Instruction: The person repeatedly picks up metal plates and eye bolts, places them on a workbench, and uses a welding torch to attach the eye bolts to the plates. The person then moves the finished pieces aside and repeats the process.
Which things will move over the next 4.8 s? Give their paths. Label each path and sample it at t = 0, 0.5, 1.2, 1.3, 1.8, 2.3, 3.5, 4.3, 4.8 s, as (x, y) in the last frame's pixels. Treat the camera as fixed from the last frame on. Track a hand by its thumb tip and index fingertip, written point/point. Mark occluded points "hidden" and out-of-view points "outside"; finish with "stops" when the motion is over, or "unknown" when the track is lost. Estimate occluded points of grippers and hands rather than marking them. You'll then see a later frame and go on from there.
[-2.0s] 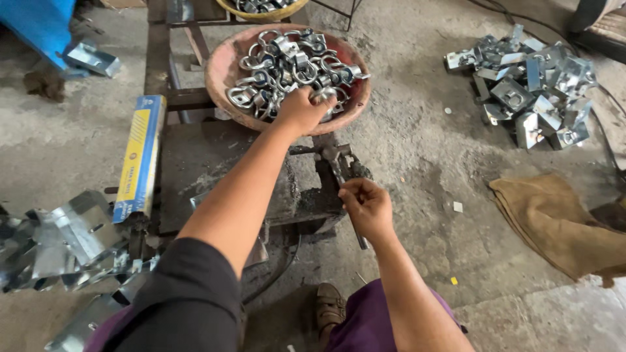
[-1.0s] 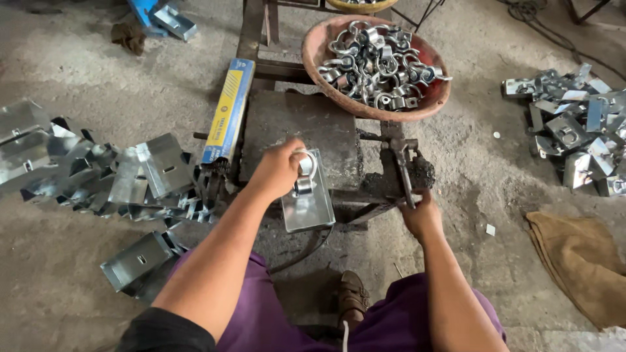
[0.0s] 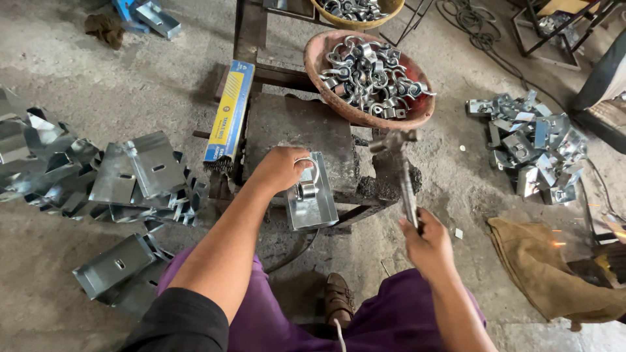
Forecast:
slotted metal plate: (310, 193) (319, 195) (314, 197) (312, 199) (309, 201) (309, 205) (302, 147) (297, 161) (310, 169)
metal eye bolt ring: (307, 181) (317, 176) (311, 183) (309, 185) (305, 185) (294, 184) (292, 138) (279, 160) (297, 179)
metal hammer: (403, 174) (455, 193) (619, 251) (554, 230) (385, 176) (386, 184) (376, 174) (374, 175) (378, 172)
left hand: (311, 163)/(310, 154) (319, 159)/(319, 152) (304, 163)/(313, 146) (304, 166)/(312, 149) (300, 166)/(307, 151) (294, 170)/(294, 163) (294, 139)/(289, 135) (281, 167)/(282, 156) (282, 146)/(286, 149)
right hand: (403, 222)/(405, 216) (539, 266)/(559, 250) (569, 250)/(582, 238) (622, 270)/(618, 262) (390, 235)/(389, 227) (396, 219)/(403, 207) (378, 209)/(387, 196) (375, 209)/(388, 197) (377, 192)/(395, 178)

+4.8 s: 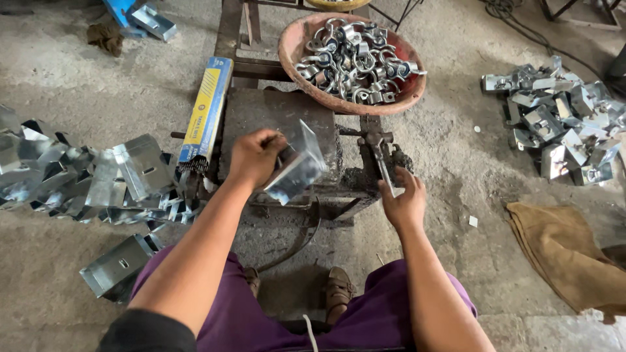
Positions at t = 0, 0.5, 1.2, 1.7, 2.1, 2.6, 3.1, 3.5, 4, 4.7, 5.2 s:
slotted metal plate: (295, 164) (303, 184) (323, 173) (326, 189) (308, 185) (308, 184) (313, 178) (308, 175) (313, 180) (311, 188) (289, 141)
metal eye bolt ring: (298, 173) (317, 191) (350, 191) (318, 185) (299, 183) (300, 179) (305, 174) (299, 171) (304, 176) (302, 179) (289, 138)
metal hammer: (381, 161) (386, 168) (386, 168) (386, 168) (386, 168) (387, 160) (501, 210) (330, 191) (515, 241) (389, 165) (381, 162)
left hand: (279, 141)/(284, 144) (290, 175)/(296, 170) (373, 225)/(347, 213) (299, 176)/(290, 152) (284, 177)/(266, 173) (285, 175)/(271, 171) (289, 169)/(276, 166) (287, 167)/(275, 163) (284, 169)/(275, 166) (292, 157)/(282, 151) (298, 186)/(295, 164)
right hand: (381, 182)/(400, 167) (351, 181)/(343, 184) (372, 186)/(362, 182) (366, 189)/(356, 190) (349, 181)/(345, 184) (388, 192)/(409, 173) (513, 205)/(483, 193) (349, 232)/(353, 241) (444, 257)/(428, 243) (405, 194)/(413, 196) (383, 198)/(394, 183)

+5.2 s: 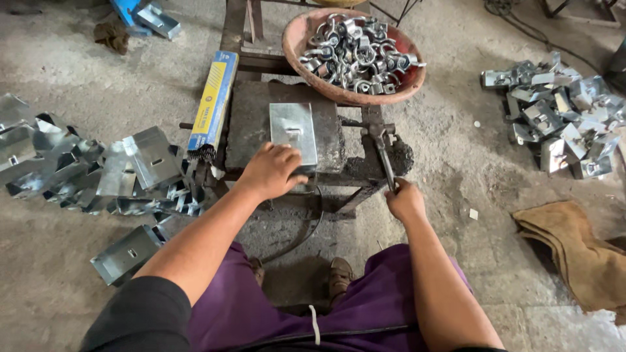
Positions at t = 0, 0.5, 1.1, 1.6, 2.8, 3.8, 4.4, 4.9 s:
welding electrode holder: hidden hidden hidden (500, 217) (376, 209) stops
left hand: (302, 179)/(298, 158) (289, 111)/(290, 108) (287, 125)/(288, 120) (290, 125)/(293, 119) (284, 129)/(290, 124) stops
right hand: (385, 191)/(395, 176) (486, 264)/(492, 251) (480, 304)/(471, 300) (537, 201)/(505, 191) (356, 213)/(376, 204) (355, 215)/(376, 206) stops

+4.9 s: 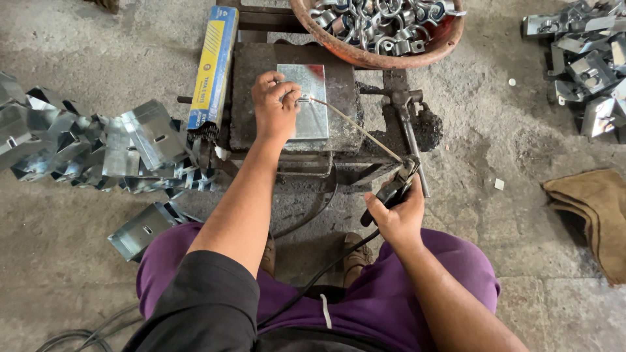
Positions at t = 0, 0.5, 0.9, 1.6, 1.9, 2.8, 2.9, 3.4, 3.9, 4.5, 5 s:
slotted metal plate: (303, 102) (304, 102) (304, 102) (305, 103) (304, 102) (293, 89) (290, 85) (294, 107) (302, 91) (298, 112) (297, 114)
metal eye bolt ring: (305, 99) hidden hidden hidden hidden (294, 83) (291, 78) (292, 92) (305, 80) (298, 108) (296, 110)
welding electrode holder: (392, 189) (390, 188) (390, 189) (388, 190) (402, 187) (415, 150) (420, 151) (430, 152) (433, 157) (410, 169) (390, 177)
left hand: (295, 95)/(299, 91) (294, 94)/(296, 90) (296, 91)/(298, 91) (291, 94)/(294, 88) (297, 93)/(299, 90) (325, 122)/(271, 100) (316, 116)/(269, 94) (257, 141)/(311, 138) (263, 120)/(291, 113) (260, 148)/(255, 90) (256, 149)/(250, 88)
right hand: (368, 194)/(391, 182) (366, 195)/(388, 184) (365, 196)/(387, 184) (364, 197)/(387, 184) (377, 191)/(403, 176) (409, 139)/(419, 132) (415, 141)/(426, 134) (429, 142)/(437, 136) (431, 146)/(443, 141) (397, 167)/(415, 155) (371, 180)/(394, 158)

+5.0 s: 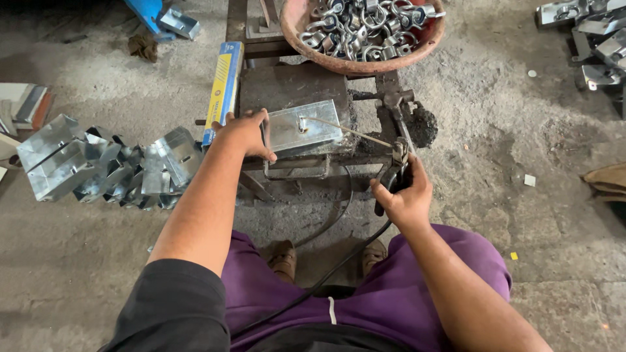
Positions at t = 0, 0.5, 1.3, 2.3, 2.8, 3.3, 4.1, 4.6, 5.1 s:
metal eye bolt ring: (302, 124) hidden hidden (315, 123) stops
welding electrode holder: (393, 176) (396, 177) (397, 178) (442, 173) (338, 216) (282, 212) stops
left hand: (270, 163)/(263, 110) (272, 163)/(264, 109) (274, 162)/(264, 111) (308, 169)/(285, 146) (348, 231)/(341, 213) (344, 228)/(337, 211) (340, 230)/(333, 214) stops
right hand: (374, 180)/(396, 158) (378, 183)/(398, 169) (378, 183)/(398, 163) (445, 170)/(448, 152) (330, 226)/(344, 199) (285, 229)/(284, 200) stops

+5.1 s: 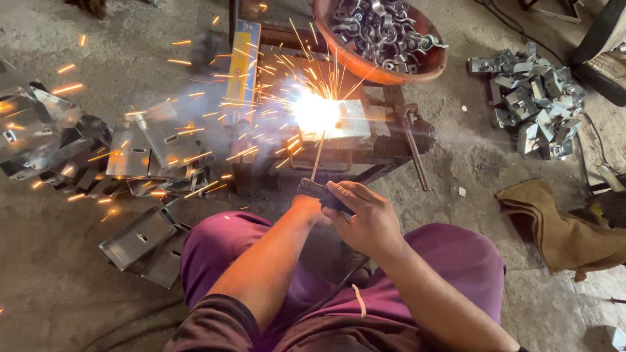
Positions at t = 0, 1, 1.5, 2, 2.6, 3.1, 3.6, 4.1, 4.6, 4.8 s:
slotted metal plate: (333, 120) (333, 120) (329, 121) (445, 179) outside hidden hidden hidden hidden hidden
metal eye bolt ring: (335, 117) (335, 117) (326, 119) (469, 215) outside hidden hidden hidden hidden hidden
welding electrode holder: (326, 197) (494, 194) (479, 291) (488, 288) stops
slotted metal plate: (167, 136) (167, 136) (167, 136) (167, 136) (167, 136) (167, 136) (169, 142) (162, 138) (302, 175) (310, 176)
left hand: (335, 223)/(324, 210) (323, 155)/(310, 146) (305, 149)/(305, 89) (452, 204)/(491, 174) (473, 245)/(495, 213) (235, 159)/(222, 146) (180, 184)/(166, 167) (156, 134)/(152, 133) (264, 133)/(268, 132) (269, 153)/(283, 150)
right hand: (326, 210)/(330, 185) (541, 182)/(501, 180) (490, 283)/(465, 284) (513, 315)/(511, 332) (565, 327)/(555, 339) (465, 212)/(462, 219) (386, 194)/(386, 194) (385, 187)/(386, 187) (380, 172)/(382, 175) (377, 170)/(378, 172)

